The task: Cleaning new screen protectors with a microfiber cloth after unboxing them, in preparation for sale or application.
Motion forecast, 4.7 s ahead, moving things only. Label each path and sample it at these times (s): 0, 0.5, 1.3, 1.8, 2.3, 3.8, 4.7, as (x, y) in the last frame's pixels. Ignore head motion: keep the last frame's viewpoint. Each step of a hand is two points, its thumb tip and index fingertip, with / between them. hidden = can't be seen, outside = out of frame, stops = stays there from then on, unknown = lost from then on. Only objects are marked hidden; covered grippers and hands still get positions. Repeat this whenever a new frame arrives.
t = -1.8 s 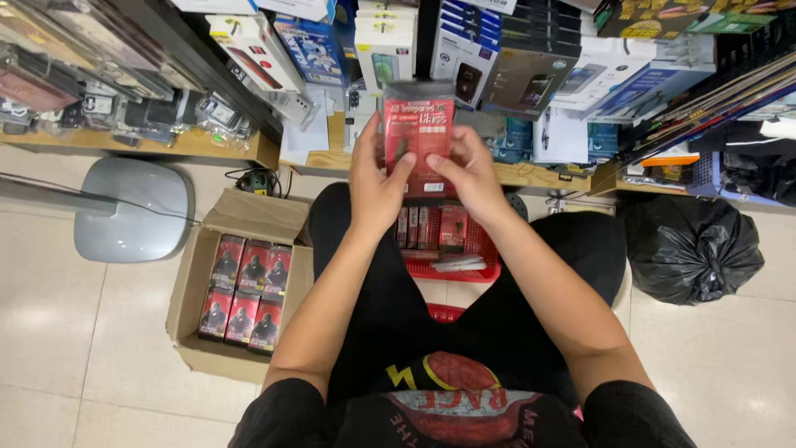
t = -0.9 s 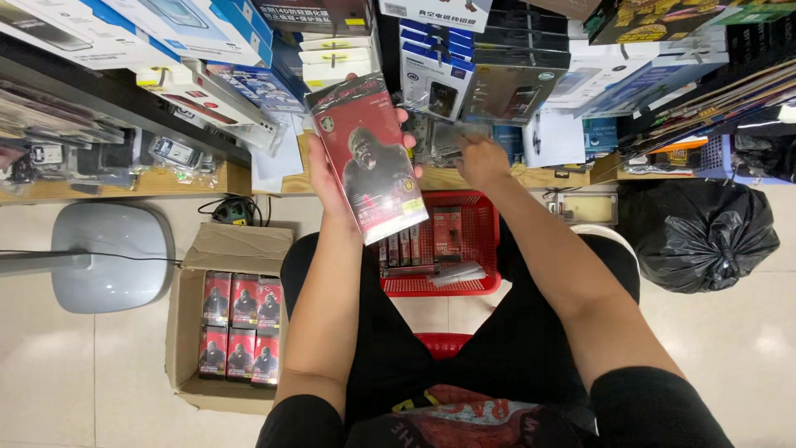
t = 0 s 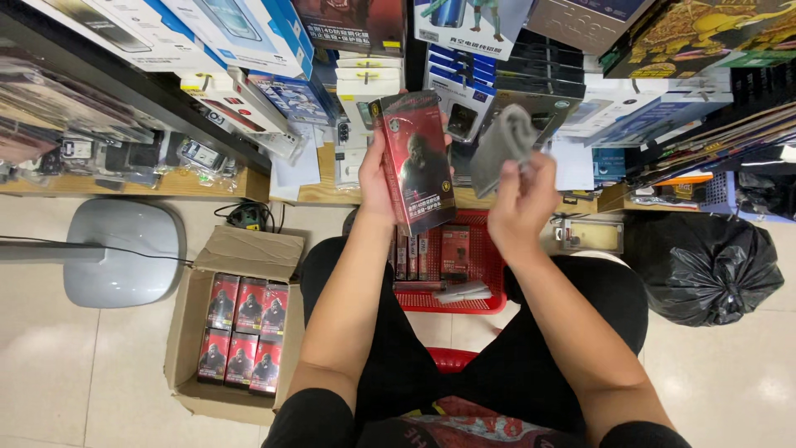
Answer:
red screen protector box: (415, 163) (437, 168) (461, 198) (422, 165) (447, 188) (449, 192) (456, 187)
gray microfiber cloth: (502, 149) (436, 187) (541, 121) (444, 186) (455, 166) (502, 130) (505, 128)
left hand: (384, 129)/(428, 111) (385, 111)/(470, 128) (438, 149)/(474, 157) (386, 122)/(422, 128) (417, 141)/(451, 156) (431, 159)/(442, 144) (427, 166)/(430, 148)
right hand: (514, 162)/(511, 160) (419, 236)/(404, 205) (554, 110)/(540, 99) (448, 194)/(441, 188) (440, 199)/(425, 176) (502, 152)/(496, 126) (503, 150)/(498, 126)

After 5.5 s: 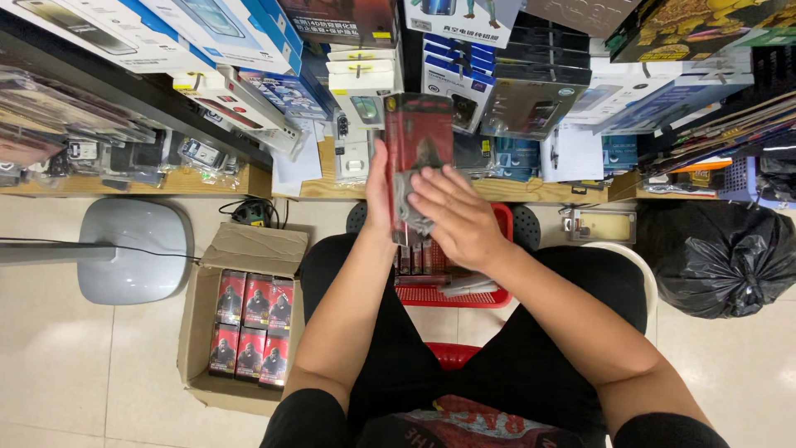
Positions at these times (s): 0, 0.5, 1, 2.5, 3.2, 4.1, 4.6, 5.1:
red screen protector box: (420, 165) (447, 198) (409, 158) (453, 199) (429, 159) (364, 249) (326, 328) (320, 351)
gray microfiber cloth: (417, 203) (495, 123) (412, 227) (470, 141) (508, 151) (480, 157) (460, 209) (449, 304)
left hand: (381, 135)/(428, 131) (435, 167)/(455, 137) (386, 132)/(377, 107) (450, 164)/(437, 121) (388, 147)/(411, 134) (352, 225)/(348, 203) (336, 315)/(281, 279) (353, 332)/(301, 303)
right hand: (423, 217)/(408, 198) (497, 144)/(493, 116) (425, 233)/(408, 223) (484, 156)/(475, 138) (531, 112)/(518, 123) (491, 139)/(501, 136) (468, 194)/(477, 187) (449, 275)/(466, 266)

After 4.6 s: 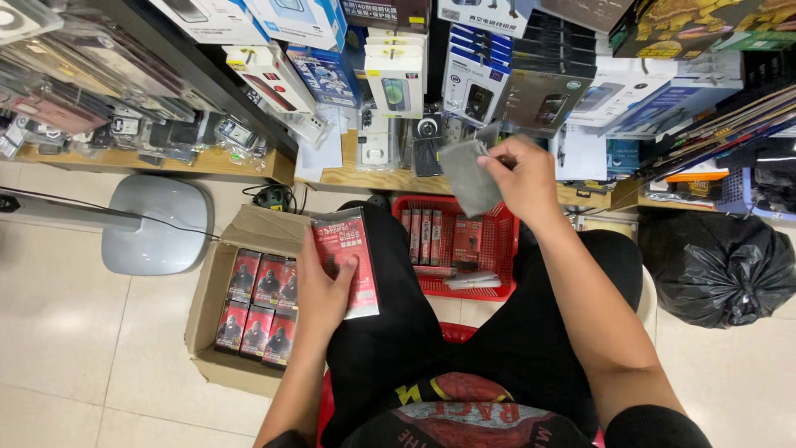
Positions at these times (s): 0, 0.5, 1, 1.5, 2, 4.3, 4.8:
red screen protector box: (346, 264) (339, 283) (336, 315) stops
gray microfiber cloth: (470, 175) (457, 249) (449, 278) (477, 263) (458, 308) hidden hidden
left hand: (354, 259)/(307, 226) (368, 274)/(325, 240) (418, 252)/(405, 225) (355, 252)/(354, 243) (378, 254)/(423, 253) unknown
right hand: (479, 162)/(487, 156) (459, 221)/(474, 214) (483, 265)/(479, 235) (624, 225)/(624, 218) (577, 252)/(511, 250) unknown

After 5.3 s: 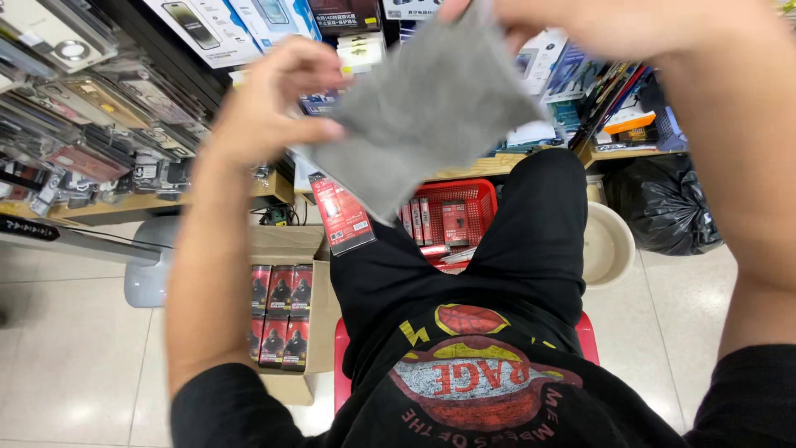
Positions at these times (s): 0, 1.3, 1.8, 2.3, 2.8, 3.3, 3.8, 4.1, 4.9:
gray microfiber cloth: (423, 112) (457, 219) (460, 214) (465, 211) (427, 223) (406, 216) (397, 200) (407, 195) (439, 202)
left hand: (344, 138)/(345, 73) (432, 194)/(433, 191) (418, 200)/(416, 199) (477, 230)/(479, 188) (438, 193)/(440, 186) (412, 179)/(408, 171) (335, 174)/(325, 169) (321, 164)/(310, 162) (355, 171)/(351, 175)

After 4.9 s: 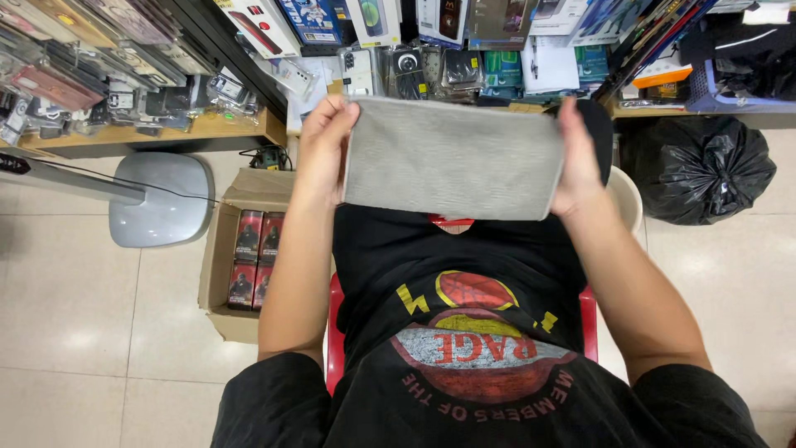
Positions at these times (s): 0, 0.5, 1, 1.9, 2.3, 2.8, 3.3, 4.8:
gray microfiber cloth: (450, 159) (458, 178) (459, 144) (465, 128) (460, 140) (455, 153) (445, 153) (448, 168)
left hand: (356, 117)/(351, 122) (370, 167)/(392, 162) (358, 158)/(354, 162) (326, 129)/(349, 133) (409, 137)/(407, 120) (443, 150)/(450, 139) (439, 147)/(447, 125) (447, 166)/(448, 142)
right hand: (576, 110)/(503, 125) (527, 147)/(512, 136) (567, 142)/(568, 126) (625, 76)/(577, 92) (501, 128)/(504, 101) (463, 147)/(457, 107) (462, 159)/(451, 113) (453, 149)/(452, 135)

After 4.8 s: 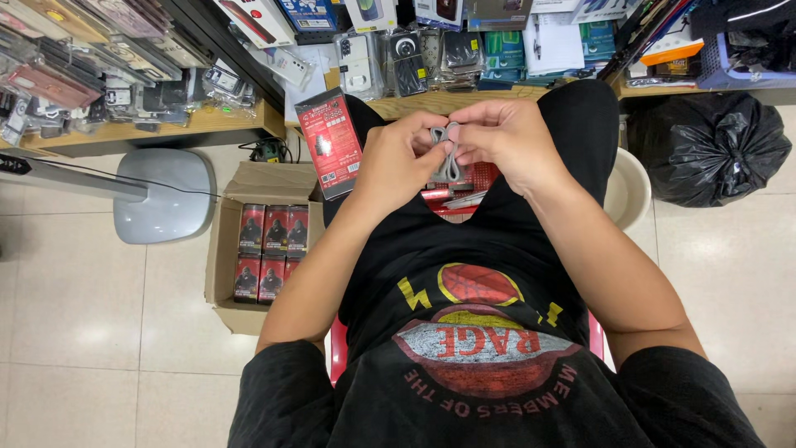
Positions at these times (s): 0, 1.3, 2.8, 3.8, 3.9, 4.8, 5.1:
red screen protector box: (331, 143) (331, 143) (331, 143) (358, 3) outside outside outside
gray microfiber cloth: (448, 154) (430, 161) (453, 153) (450, 34) outside outside outside
left hand: (446, 152)/(447, 126) (415, 141)/(430, 105) (441, 140)/(444, 149) (359, 52)/(364, 32) (360, 3)/outside outside outside
right hand: (452, 134)/(451, 120) (454, 202)/(454, 200) (469, 130)/(468, 124) (463, 25)/(457, 12) outside outside outside

